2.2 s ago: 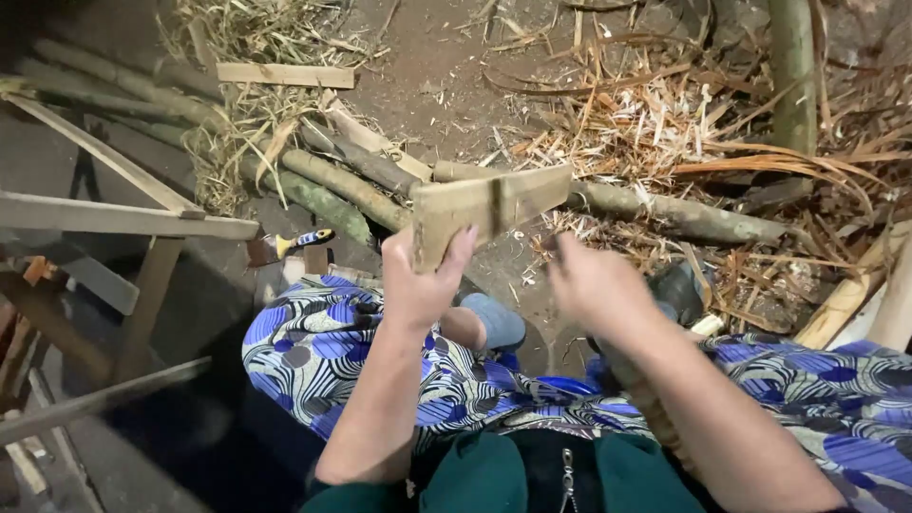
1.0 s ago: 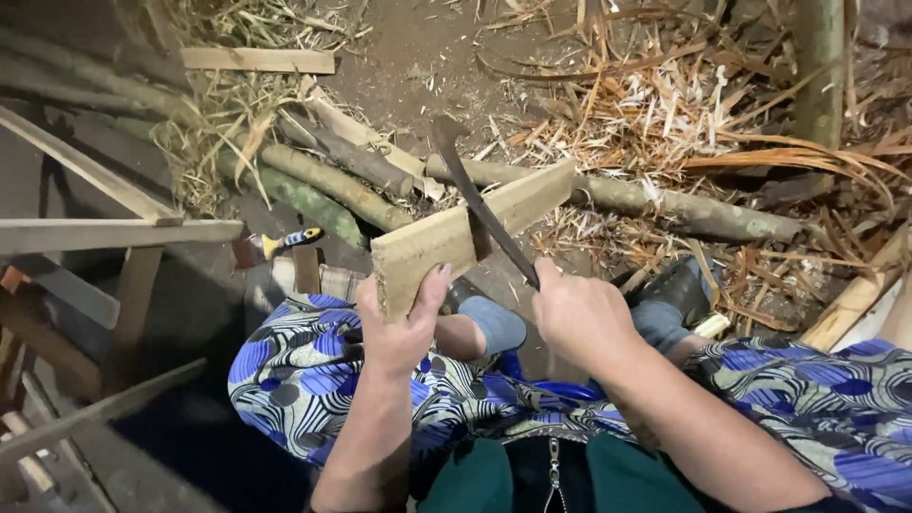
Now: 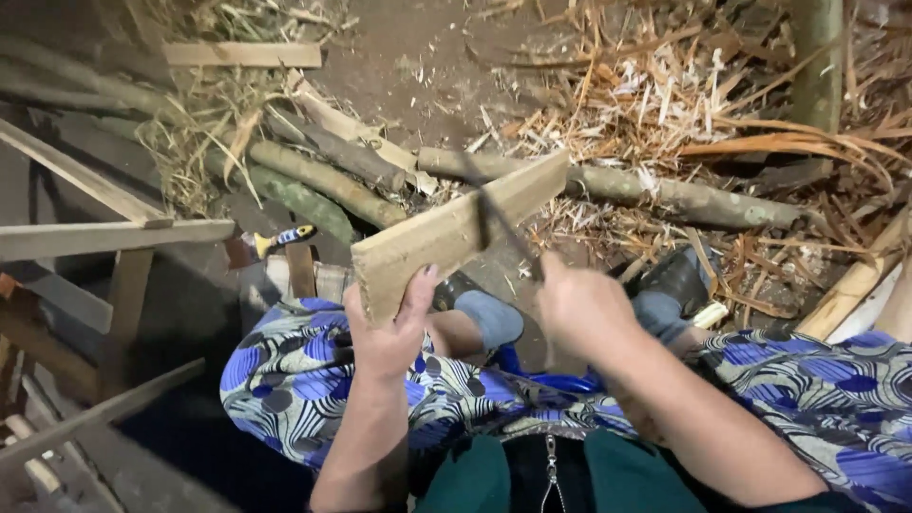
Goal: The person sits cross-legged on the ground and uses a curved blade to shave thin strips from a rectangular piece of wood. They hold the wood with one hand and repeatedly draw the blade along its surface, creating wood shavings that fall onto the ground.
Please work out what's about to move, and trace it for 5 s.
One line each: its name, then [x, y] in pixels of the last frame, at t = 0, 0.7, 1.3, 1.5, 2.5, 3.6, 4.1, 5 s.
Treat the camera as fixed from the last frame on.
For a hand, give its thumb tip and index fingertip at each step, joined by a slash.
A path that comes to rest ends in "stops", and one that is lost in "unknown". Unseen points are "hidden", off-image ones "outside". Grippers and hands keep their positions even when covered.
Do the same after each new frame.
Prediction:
flat rectangular wooden plank: [463, 228] [463, 228] [459, 229] [453, 230] [490, 242] [468, 198] [458, 179] [461, 170]
curved blade with long wooden handle: [512, 234] [546, 209] [539, 213] [560, 214] [567, 201] [492, 248] [511, 233] [561, 212]
left hand: [435, 273]/[428, 270] [423, 279]/[415, 263] [419, 280]/[404, 261] [420, 278]/[398, 262] [459, 293]/[452, 254] [423, 182]/[353, 143] [417, 153]/[350, 121] [404, 144]/[350, 95]
right hand: [547, 286]/[547, 269] [564, 263]/[577, 256] [558, 271]/[569, 262] [570, 267]/[576, 255] [586, 254]/[589, 251] [536, 314]/[549, 297] [546, 293]/[557, 277] [593, 265]/[595, 263]

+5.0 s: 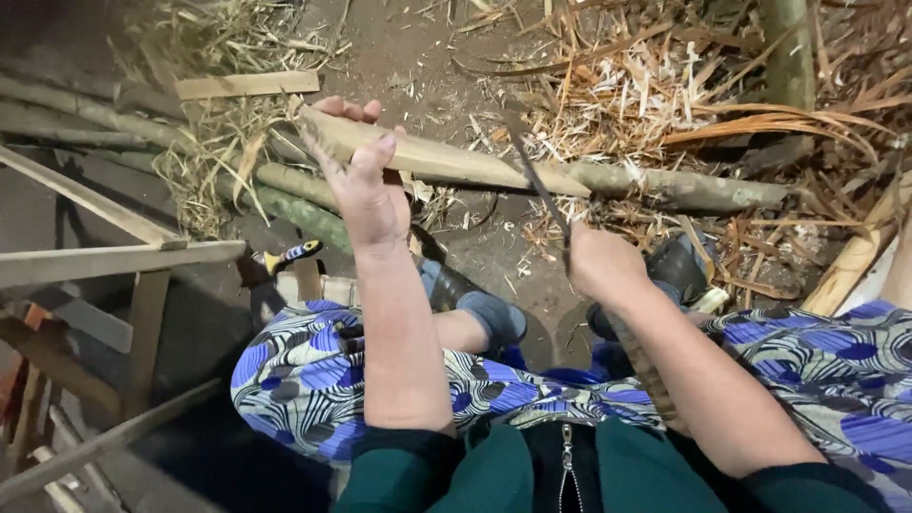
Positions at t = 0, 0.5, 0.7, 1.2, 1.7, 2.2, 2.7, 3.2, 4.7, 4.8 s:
flat rectangular wooden plank: [442, 162] [439, 163] [436, 163] [441, 167] [430, 165] [426, 161] [425, 158] [431, 162] [427, 177] [422, 176]
curved blade with long wooden handle: [549, 204] [518, 213] [504, 220] [542, 206] [561, 200] [540, 209] [513, 213] [537, 208] [532, 215] [507, 225]
left hand: [387, 141]/[335, 100] [381, 140]/[328, 106] [384, 139]/[328, 108] [382, 147]/[331, 110] [360, 143]/[314, 108] [340, 137]/[300, 102] [336, 130]/[298, 102] [346, 133]/[308, 103] [322, 133]/[295, 129] [305, 138]/[291, 130]
right hand: [583, 252]/[586, 251] [554, 267]/[559, 260] [546, 275]/[549, 265] [571, 257]/[575, 255] [581, 255]/[590, 253] [563, 262]/[572, 259] [547, 266]/[555, 259] [563, 256]/[569, 255] [562, 269]/[574, 263] [547, 274]/[551, 261]

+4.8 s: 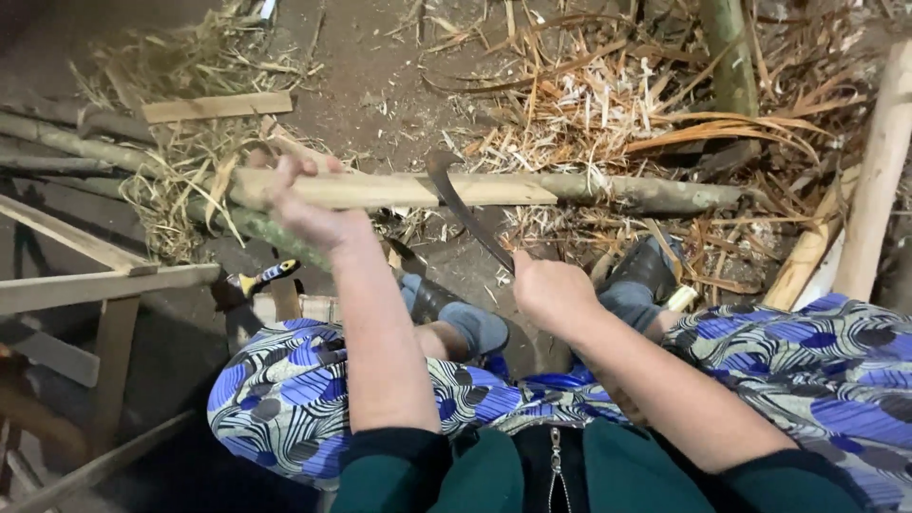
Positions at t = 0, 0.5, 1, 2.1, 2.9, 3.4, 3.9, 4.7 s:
flat rectangular wooden plank: [395, 190] [332, 217] [317, 238] [459, 228] stops
curved blade with long wooden handle: [482, 234] [537, 211] [572, 195] [475, 251] [517, 212] [501, 221] [490, 233] [513, 215]
left hand: [276, 156]/[262, 149] [136, 260]/[122, 218] [132, 278]/[86, 250] [442, 274]/[428, 271] [441, 275]/[427, 265] [444, 276]/[421, 272] [436, 275]/[423, 265] [430, 276]/[417, 260]
right hand: [523, 279]/[526, 267] [570, 249]/[578, 252] [586, 248]/[604, 246] [519, 305]/[531, 288] [547, 269]/[552, 255] [543, 279]/[544, 273] [526, 286]/[535, 278] [536, 268]/[545, 265]

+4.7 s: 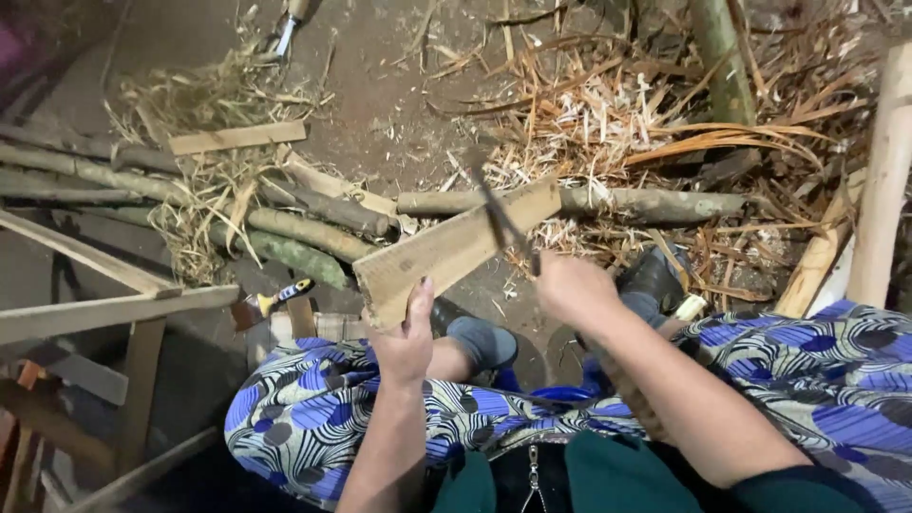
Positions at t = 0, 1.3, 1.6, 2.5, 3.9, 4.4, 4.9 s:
flat rectangular wooden plank: [459, 244] [457, 248] [450, 249] [457, 245] [431, 244] [449, 235] [453, 247]
curved blade with long wooden handle: [513, 231] [520, 223] [560, 213] [547, 219] [586, 218] [531, 231] [529, 240]
left hand: [431, 292]/[418, 277] [438, 288]/[435, 281] [429, 288]/[431, 278] [438, 284]/[431, 274] [407, 285]/[390, 268] [450, 267]/[356, 196] [434, 203]/[380, 193]
right hand: [537, 282]/[547, 280] [553, 278]/[563, 269] [574, 270]/[589, 269] [566, 265]/[575, 266] [592, 253]/[605, 253] [547, 285]/[553, 278] [545, 294]/[549, 287]

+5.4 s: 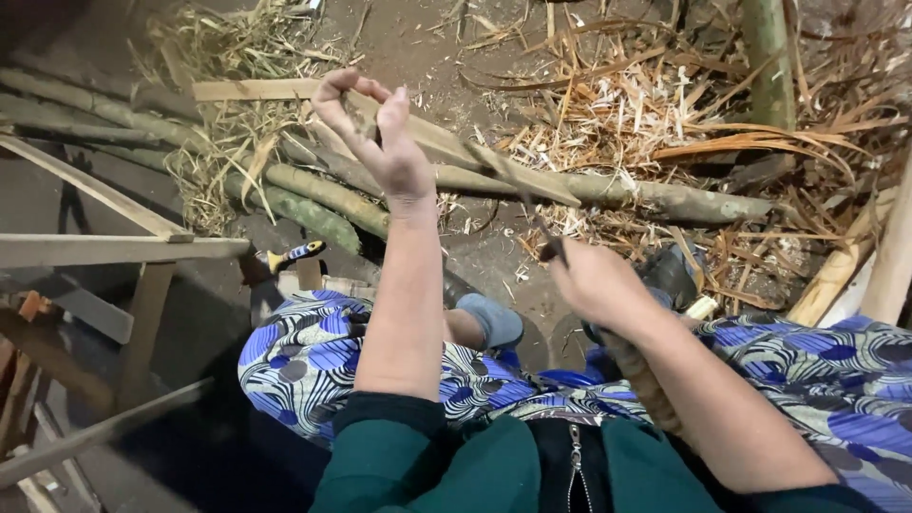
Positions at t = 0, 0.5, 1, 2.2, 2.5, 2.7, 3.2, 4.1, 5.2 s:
flat rectangular wooden plank: [456, 151] [440, 146] [446, 143] [449, 135] [449, 139] [449, 140] [448, 140] [436, 139] [441, 137]
curved blade with long wooden handle: [533, 214] [514, 206] [490, 221] [489, 223] [493, 217] [505, 215] [534, 200] [564, 204] [508, 210]
left hand: [398, 98]/[358, 75] [379, 104]/[337, 82] [375, 91]/[332, 82] [381, 86]/[335, 72] [379, 90]/[333, 74] [385, 85]/[341, 69] [367, 82]/[326, 69] [346, 82]/[305, 66] [359, 79]/[315, 65]
right hand: [555, 258]/[561, 276] [546, 254]/[547, 268] [525, 274]/[542, 264] [530, 281]/[543, 272] [530, 274]/[546, 268] [537, 271]/[553, 270] [564, 254]/[566, 249] [579, 258]/[587, 259] [542, 265]/[553, 265]

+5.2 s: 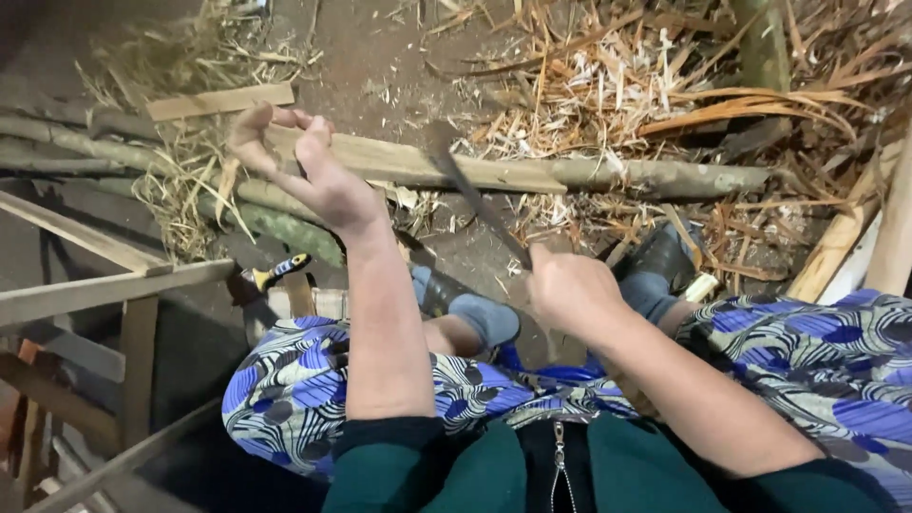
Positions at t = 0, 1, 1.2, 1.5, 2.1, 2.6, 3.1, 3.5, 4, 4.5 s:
flat rectangular wooden plank: [409, 164] [406, 168] [404, 165] [405, 168] [397, 180] [339, 200] [404, 181] [405, 197] [440, 250] [467, 260]
curved blade with long wooden handle: [493, 221] [530, 207] [500, 217] [534, 206] [524, 215] [520, 208] [573, 191] [555, 198] [558, 193] [464, 245]
left hand: [311, 113]/[260, 105] [298, 117]/[248, 105] [307, 127]/[262, 106] [301, 117]/[252, 103] [281, 136]/[264, 122] [118, 225]/[111, 182] [258, 155]/[249, 191] [293, 214]/[254, 193] [402, 295]/[361, 286] [407, 325]/[416, 333]
right hand: [533, 277]/[546, 274] [558, 259]/[567, 256] [545, 271]/[552, 261] [565, 265]/[569, 264] [556, 269]/[563, 265] [560, 262]/[565, 259] [584, 249]/[596, 252] [568, 247]/[574, 247] [569, 247]/[576, 247] [504, 295]/[516, 288]

